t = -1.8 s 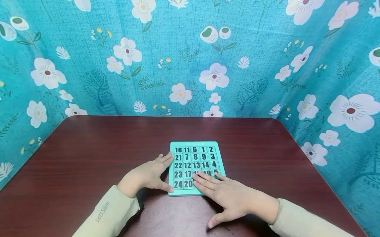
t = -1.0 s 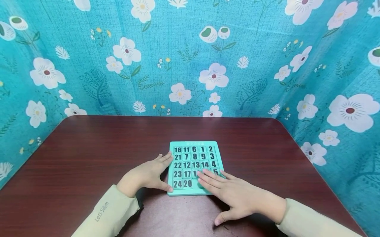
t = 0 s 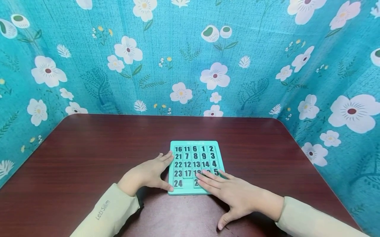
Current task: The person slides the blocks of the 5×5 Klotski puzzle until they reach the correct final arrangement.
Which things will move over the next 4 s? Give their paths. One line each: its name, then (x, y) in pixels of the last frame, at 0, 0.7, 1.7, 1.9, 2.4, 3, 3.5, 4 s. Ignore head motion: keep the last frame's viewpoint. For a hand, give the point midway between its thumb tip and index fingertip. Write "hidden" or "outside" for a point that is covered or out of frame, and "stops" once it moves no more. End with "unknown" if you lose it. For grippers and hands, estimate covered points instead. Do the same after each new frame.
number 24 tile: (178, 184) (178, 184) (188, 184) stops
number 23 tile: (178, 174) (178, 174) (178, 174) (178, 173) (177, 178) (177, 184) stops
right hand: (210, 204) (189, 204) (197, 198) (191, 195) unknown

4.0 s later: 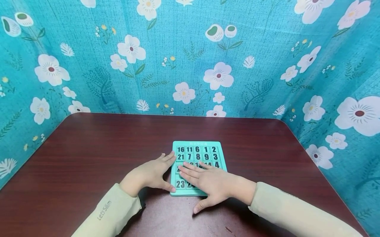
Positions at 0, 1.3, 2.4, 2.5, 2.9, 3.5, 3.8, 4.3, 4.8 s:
number 21 tile: (181, 157) (180, 158) (180, 161) (180, 165) stops
number 16 tile: (181, 149) (181, 149) (181, 149) (181, 149) (181, 149) (180, 150) (180, 152) (179, 157) (180, 157)
right hand: (188, 191) (188, 177) (186, 183) (186, 185) (188, 174) (184, 164) (184, 167) (186, 172) unknown

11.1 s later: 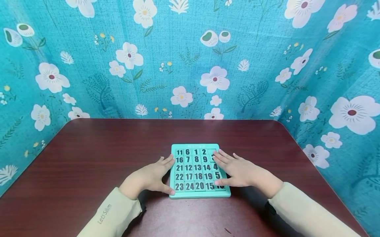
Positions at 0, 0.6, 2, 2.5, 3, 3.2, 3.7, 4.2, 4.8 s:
number 4 tile: (216, 167) (216, 167) (214, 159) stops
number 5 tile: (217, 176) (217, 176) (217, 176) (218, 175) (217, 172) (217, 171) (215, 166) stops
number 10 tile: (220, 187) (220, 187) (220, 187) (220, 187) (220, 187) (220, 187) (220, 187) (219, 184) (216, 175)

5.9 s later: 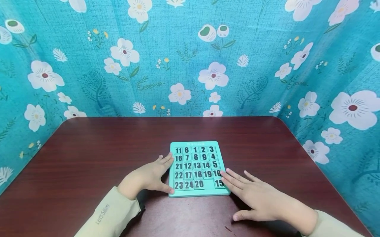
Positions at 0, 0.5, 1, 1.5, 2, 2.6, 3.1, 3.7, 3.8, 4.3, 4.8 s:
number 24 tile: (189, 185) (189, 185) (189, 185) (189, 185) (189, 185) (199, 185) hidden hidden hidden hidden hidden
number 23 tile: (179, 186) (179, 186) (179, 186) (179, 186) (179, 186) (179, 186) (179, 186) (187, 185) stops
right hand: (229, 198) (211, 201) (211, 204) (212, 201) (200, 202) (210, 203) (191, 203) unknown

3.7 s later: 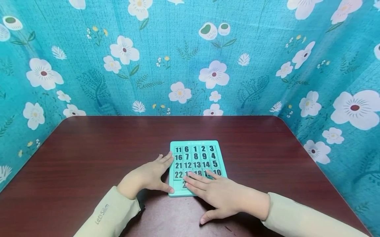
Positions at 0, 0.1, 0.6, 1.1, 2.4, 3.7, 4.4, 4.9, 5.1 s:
number 22 tile: (178, 174) (178, 174) (178, 175) (178, 177) (179, 186) stops
number 21 tile: (178, 165) (178, 165) (178, 165) (178, 165) (179, 167) (179, 175) stops
number 16 tile: (178, 157) (178, 157) (178, 157) (178, 157) (178, 157) (178, 159) (179, 167) stops

